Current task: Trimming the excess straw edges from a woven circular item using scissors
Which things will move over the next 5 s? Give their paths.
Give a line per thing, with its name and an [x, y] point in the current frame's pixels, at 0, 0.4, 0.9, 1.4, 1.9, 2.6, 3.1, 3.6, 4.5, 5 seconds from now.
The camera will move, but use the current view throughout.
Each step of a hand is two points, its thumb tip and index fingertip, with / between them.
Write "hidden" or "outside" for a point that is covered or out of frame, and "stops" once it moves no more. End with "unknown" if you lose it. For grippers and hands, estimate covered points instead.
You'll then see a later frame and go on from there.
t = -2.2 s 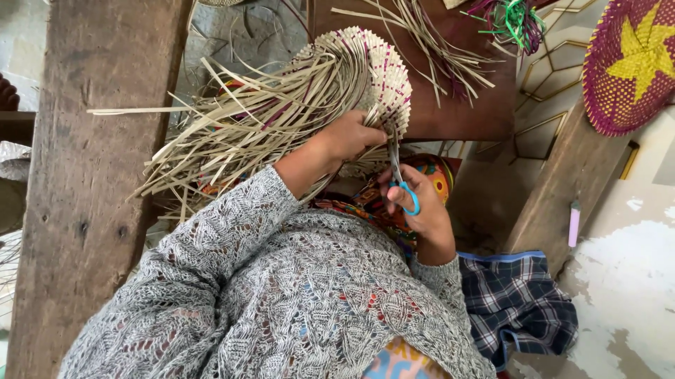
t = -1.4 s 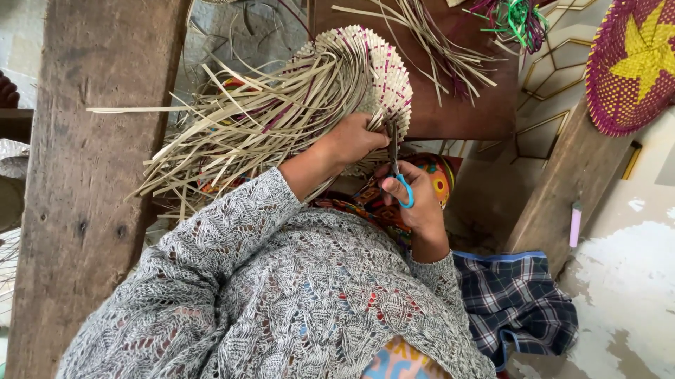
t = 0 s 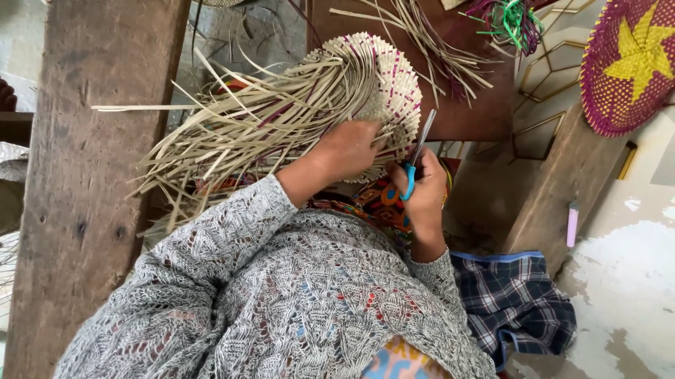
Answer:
blue-handled scissors: [413, 161] [408, 161] [399, 189] [396, 176] [394, 171] [414, 160] [415, 164] [398, 187] [393, 171] [417, 161]
left hand: [383, 140]/[376, 138] [392, 144]/[386, 148] [383, 137]/[374, 143] [382, 140]/[382, 140] [383, 143]/[379, 140] [389, 143]/[377, 142] [393, 153]/[383, 156] [386, 135]/[382, 136] [385, 144]/[383, 140] [385, 133]/[381, 136]
right hand: [390, 160]/[402, 165] [385, 163]/[398, 166] [384, 211]/[384, 194] [382, 188]/[381, 182] [377, 181]/[379, 179] [392, 159]/[399, 160] [393, 163]/[401, 167] [384, 206]/[383, 193] [379, 178]/[377, 181] [390, 158]/[404, 154]

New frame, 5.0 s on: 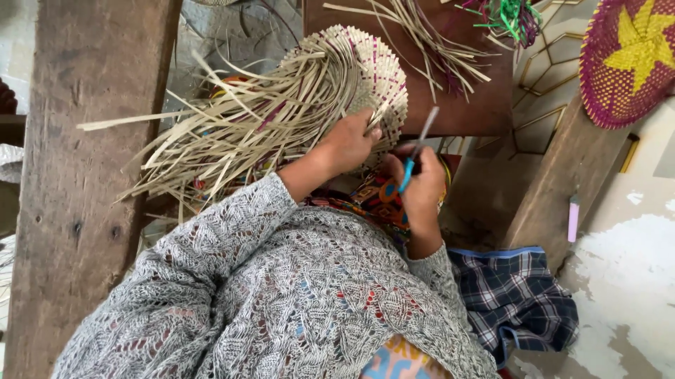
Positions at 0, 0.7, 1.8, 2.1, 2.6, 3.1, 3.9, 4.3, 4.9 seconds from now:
blue-handled scissors: [412, 157] [410, 156] [391, 172] [390, 169] [390, 168] [402, 158] [414, 165] [394, 189] [392, 172]
left hand: [379, 128]/[376, 132] [387, 147]/[377, 138] [375, 139]/[373, 144] [376, 141]/[375, 144] [378, 144]/[376, 147] [376, 131]/[372, 131] [381, 150]/[376, 147] [378, 143]/[373, 146] [379, 149]/[376, 154]
right hand: [385, 154]/[399, 150] [386, 156]/[396, 167] [390, 184]/[374, 179] [391, 183]/[373, 176] [386, 179]/[375, 174] [376, 161]/[388, 156] [382, 169]/[398, 162] [383, 213]/[371, 195] [391, 185]/[375, 180]

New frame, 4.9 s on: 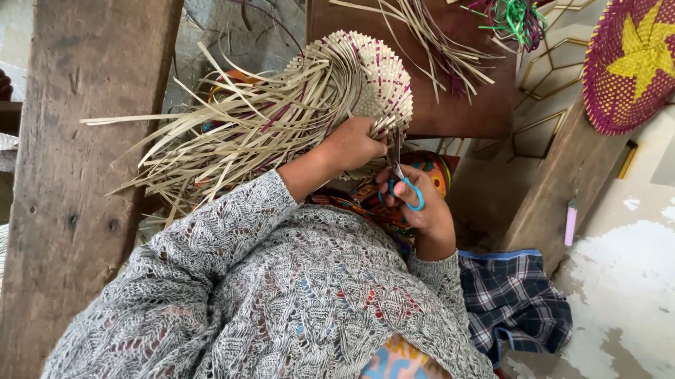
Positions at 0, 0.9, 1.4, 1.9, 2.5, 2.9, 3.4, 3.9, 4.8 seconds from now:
blue-handled scissors: [398, 172] [408, 172] [411, 162] [408, 162] [406, 164] [418, 171] [398, 186] [395, 173] [431, 166]
left hand: [385, 148]/[382, 153] [385, 138]/[383, 141] [383, 163]/[378, 145] [383, 150]/[382, 143] [385, 155]/[371, 162] [385, 152]/[382, 150] [382, 148]/[381, 143] [383, 155]/[381, 149] [383, 141]/[381, 143]
right hand: [398, 185]/[380, 180] [380, 183]/[389, 175] [387, 164]/[397, 166] [389, 168]/[396, 172] [387, 166]/[392, 169] [388, 179]/[399, 168] [390, 202]/[379, 195] [396, 186]/[378, 177] [403, 169]/[410, 163]

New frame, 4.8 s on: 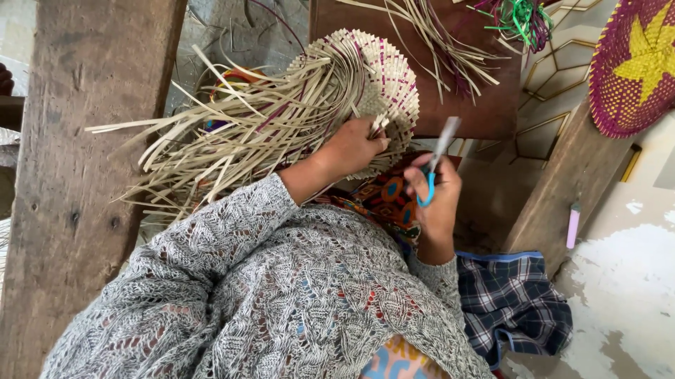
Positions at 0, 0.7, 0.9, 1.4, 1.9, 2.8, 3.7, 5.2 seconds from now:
blue-handled scissors: [432, 166] [416, 162] [422, 158] [408, 192] [400, 172] [412, 166] [424, 161] [432, 163]
left hand: [385, 141]/[383, 142] [380, 156]/[372, 157] [390, 155]/[381, 152] [387, 148]/[383, 148] [382, 153]/[384, 146] [388, 149]/[387, 139] [392, 144]/[394, 140] [385, 135]/[386, 129]
right hand: [405, 168]/[412, 163] [393, 162]/[402, 160] [397, 158]/[407, 160] [393, 215]/[390, 199] [400, 186]/[383, 177] [393, 178]/[395, 168] [397, 165]/[411, 160] [401, 163]/[414, 157]

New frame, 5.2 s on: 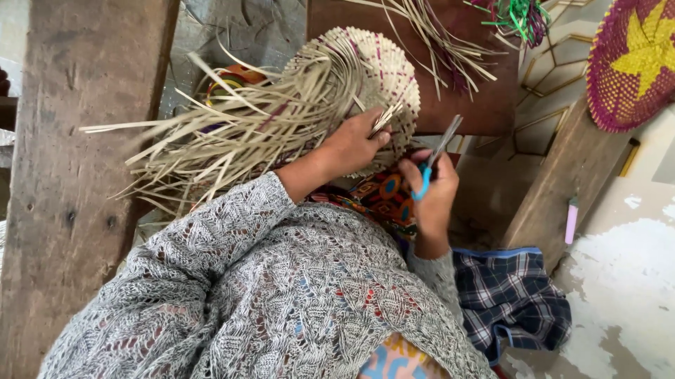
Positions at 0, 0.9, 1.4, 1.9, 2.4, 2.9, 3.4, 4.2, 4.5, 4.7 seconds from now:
blue-handled scissors: [430, 162] [430, 160] [427, 164] [405, 188] [402, 171] [433, 162] [428, 159] [425, 162] [433, 180] [408, 189]
cream and purple woven disc with long straw ends: [358, 98] [370, 99] [368, 99] [359, 93] [360, 93] [358, 99] [375, 99] [375, 98] [365, 93] [365, 93]
left hand: [384, 134]/[384, 129] [390, 144]/[393, 123] [403, 152]/[396, 145] [392, 138]/[393, 138] [395, 142]/[390, 141] [386, 131]/[386, 130] [407, 158]/[387, 144] [407, 156]/[392, 155] [389, 134]/[386, 132] [394, 137]/[389, 138]
right hand: [400, 162]/[412, 156] [401, 161]/[409, 166] [399, 165]/[410, 163] [399, 208]/[387, 197] [399, 185]/[384, 177] [397, 162]/[412, 155] [399, 157]/[411, 167] [396, 161]/[409, 175] [400, 195]/[409, 179] [394, 212]/[391, 195]

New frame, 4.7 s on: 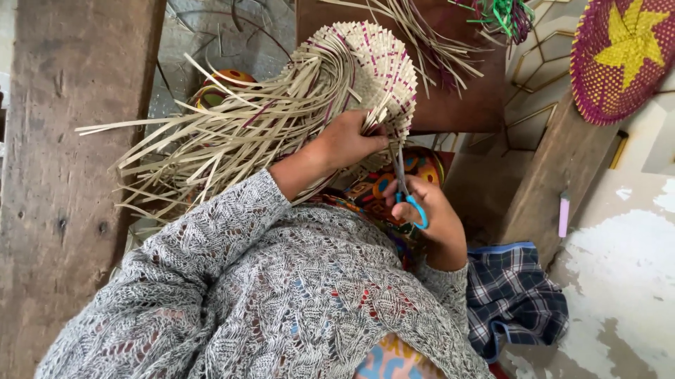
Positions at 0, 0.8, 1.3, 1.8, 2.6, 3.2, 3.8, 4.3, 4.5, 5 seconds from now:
blue-handled scissors: [402, 186] [396, 169] [394, 168] [396, 167] [420, 165] [402, 181] [402, 175] [431, 162] [399, 171] [420, 162]
left hand: [385, 135]/[381, 137] [377, 138]/[371, 135] [382, 141]/[379, 141] [374, 116]/[375, 114] [400, 147]/[392, 144] [394, 144]/[385, 145] [398, 150]/[380, 153] [389, 139]/[379, 138] [389, 136]/[379, 124] [397, 143]/[376, 140]
right hand: [389, 210]/[385, 193] [393, 184]/[382, 174] [386, 181]/[381, 176] [370, 162]/[384, 164] [391, 166]/[403, 163] [398, 199]/[384, 188] [397, 190]/[385, 177] [397, 161]/[413, 155] [367, 165]/[393, 160] [390, 157]/[403, 168]

